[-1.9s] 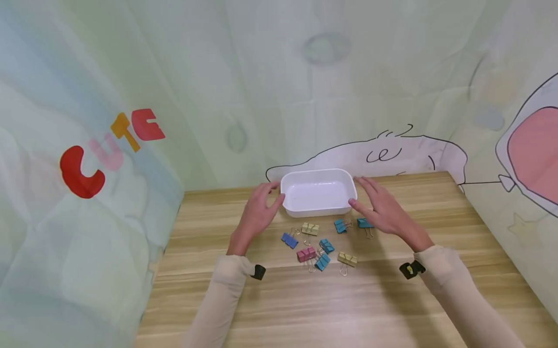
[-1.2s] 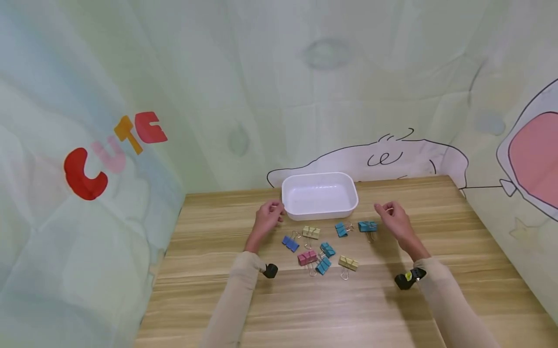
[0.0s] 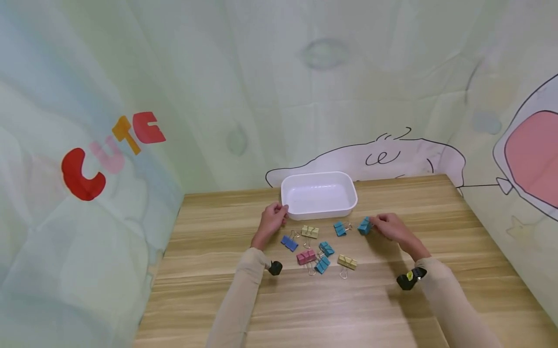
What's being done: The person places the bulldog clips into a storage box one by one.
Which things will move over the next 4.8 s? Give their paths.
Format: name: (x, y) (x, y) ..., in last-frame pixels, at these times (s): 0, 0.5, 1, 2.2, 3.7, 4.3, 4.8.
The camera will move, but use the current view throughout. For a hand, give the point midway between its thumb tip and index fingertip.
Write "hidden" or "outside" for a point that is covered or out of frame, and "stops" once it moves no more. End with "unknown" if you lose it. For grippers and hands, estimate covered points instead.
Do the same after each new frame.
teal bulldog clip: (364, 226) (361, 207) (337, 200) (332, 195) stops
yellow bulldog clip: (347, 262) (347, 262) (347, 262) (347, 262) hidden (336, 211) (328, 197)
right hand: (360, 223) (354, 202) (328, 194) (327, 218) (342, 247) (328, 206) (319, 189)

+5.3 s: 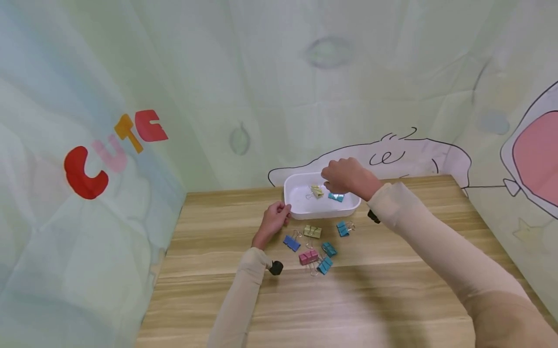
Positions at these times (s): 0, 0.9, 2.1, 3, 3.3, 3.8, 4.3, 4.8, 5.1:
teal bulldog clip: (343, 229) (343, 229) (341, 229) (342, 219) (337, 205) (332, 193) (325, 203) stops
right hand: (317, 185) (334, 208) (337, 225) (331, 213) (327, 200) (322, 188) (322, 185) (317, 193) (315, 209)

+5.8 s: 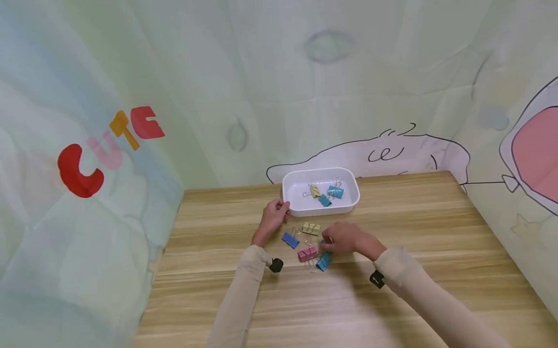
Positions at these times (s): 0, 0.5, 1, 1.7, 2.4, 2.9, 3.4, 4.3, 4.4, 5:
teal bulldog clip: (326, 243) (329, 242) (333, 241) (328, 209) (319, 190) (315, 204) stops
right hand: (314, 246) (319, 243) (327, 236) (323, 205) (313, 185) (306, 181) (309, 189) (310, 246) (309, 249) (312, 258)

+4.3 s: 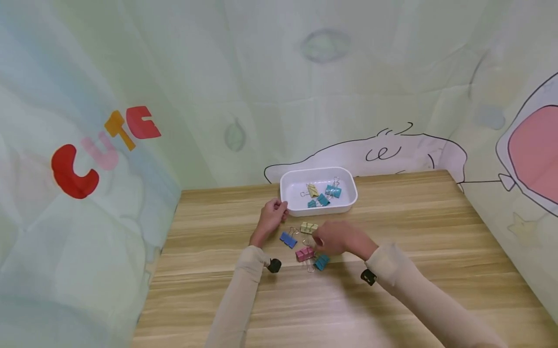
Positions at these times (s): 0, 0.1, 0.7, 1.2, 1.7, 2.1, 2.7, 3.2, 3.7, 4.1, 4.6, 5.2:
teal bulldog clip: (322, 262) (322, 262) (322, 267) (328, 248) (333, 225) (339, 201) (341, 188) (336, 201) stops
right hand: (308, 246) (307, 249) (310, 258) (320, 242) (324, 221) (328, 198) (332, 183) (332, 179) (318, 194) (306, 222) (293, 255) (293, 258)

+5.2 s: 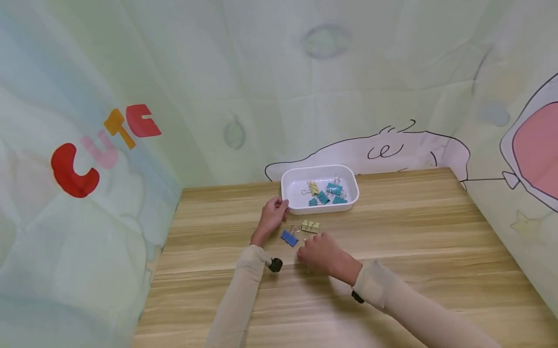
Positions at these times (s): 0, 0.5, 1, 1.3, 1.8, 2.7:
pink bulldog clip: (301, 256) (306, 256) (312, 230) (311, 212) (307, 196) (306, 181)
right hand: (295, 256) (300, 251) (304, 228) (304, 208) (299, 188) (294, 172)

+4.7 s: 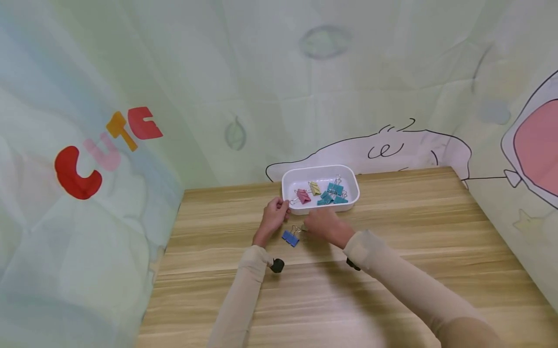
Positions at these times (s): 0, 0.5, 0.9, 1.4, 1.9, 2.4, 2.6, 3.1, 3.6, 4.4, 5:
yellow bulldog clip: (306, 227) (306, 232) (309, 235) (310, 225) (312, 207) (312, 193) (312, 190) (312, 187) (308, 201) stops
right hand: (302, 228) (305, 226) (307, 227) (306, 218) (308, 197) (307, 187) (306, 183) (303, 179) (302, 183) (291, 215) (284, 231)

